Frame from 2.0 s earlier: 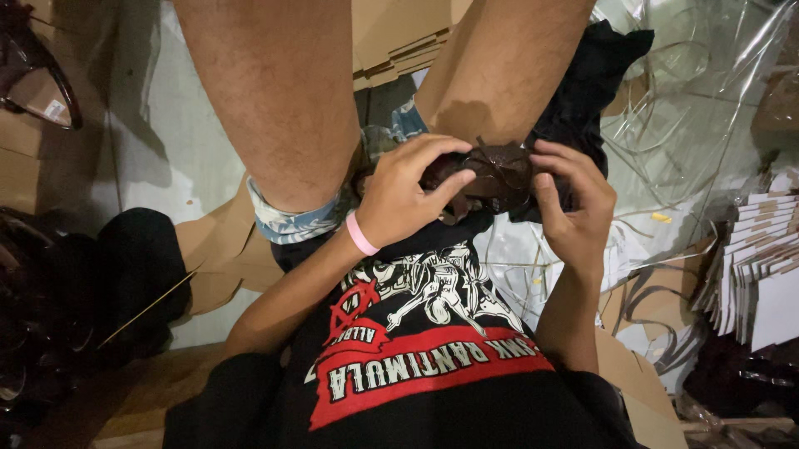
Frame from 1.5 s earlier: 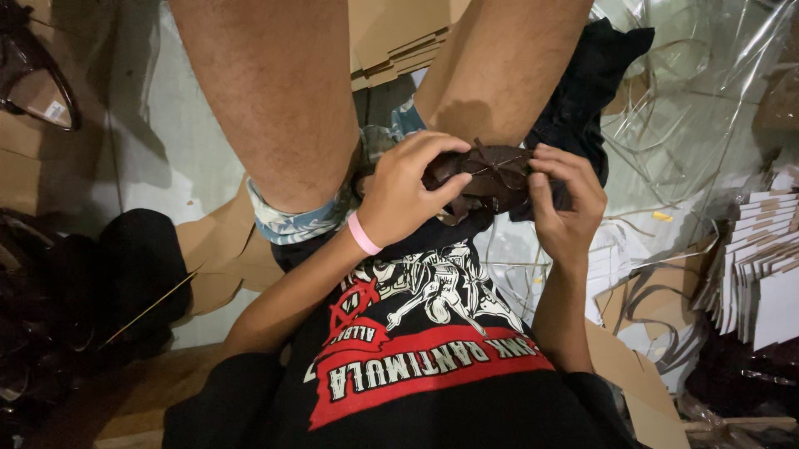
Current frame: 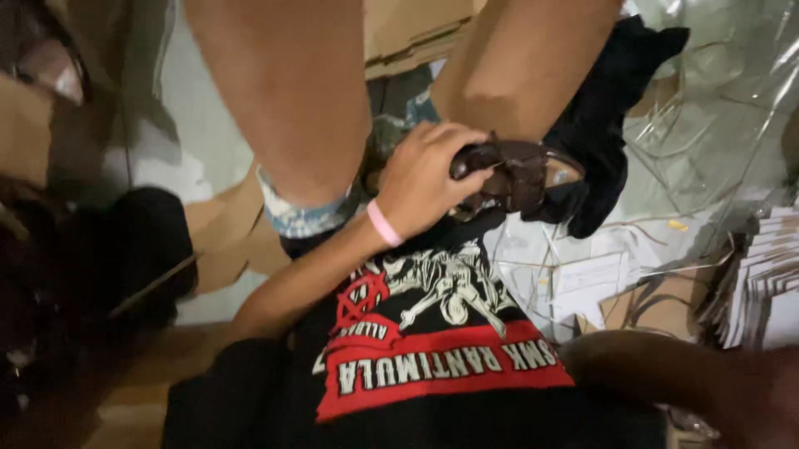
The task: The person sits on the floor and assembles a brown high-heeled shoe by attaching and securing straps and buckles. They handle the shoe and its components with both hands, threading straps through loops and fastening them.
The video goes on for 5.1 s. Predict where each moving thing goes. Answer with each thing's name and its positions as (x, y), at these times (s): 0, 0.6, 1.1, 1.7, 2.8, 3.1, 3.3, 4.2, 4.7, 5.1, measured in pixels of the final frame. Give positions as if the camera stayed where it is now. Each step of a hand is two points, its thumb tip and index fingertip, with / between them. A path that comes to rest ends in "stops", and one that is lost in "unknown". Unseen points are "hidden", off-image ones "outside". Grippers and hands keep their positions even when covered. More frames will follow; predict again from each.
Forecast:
left hand: (485, 175)/(480, 142) (504, 159)/(489, 135) (503, 137)/(499, 136) (496, 153)/(492, 129) (489, 158)/(490, 144) (496, 165)/(492, 159) (497, 166)/(492, 162) (492, 198)/(490, 148) (482, 197)/(492, 128) (478, 192)/(493, 128)
right hand: (631, 324)/(679, 311) (513, 178)/(525, 173) (516, 180)/(528, 189) (537, 182)/(549, 173) (516, 182)/(533, 163) (509, 172)/(522, 158) (511, 171)/(524, 161) (504, 208)/(551, 163) (501, 202)/(551, 164) (499, 199)/(549, 160)

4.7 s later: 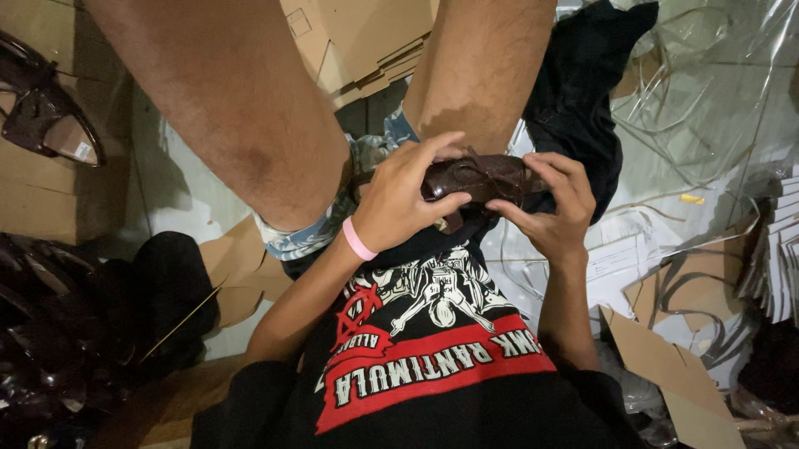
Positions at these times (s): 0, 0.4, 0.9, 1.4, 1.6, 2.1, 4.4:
brown high-heeled sandal: (467, 181) (467, 181) (465, 176) (496, 142) (442, 92) (146, 25) outside
left hand: (464, 200)/(459, 133) (460, 196)/(460, 133) (452, 185)/(434, 124) (399, 190)/(386, 128) (319, 172)/(318, 121) (203, 131)/(175, 102) outside
right hand: (489, 203)/(529, 159) (487, 200)/(527, 155) (547, 161)/(544, 133) (620, 86)/(613, 59) (589, 3)/outside (297, 145)/(273, 131) outside

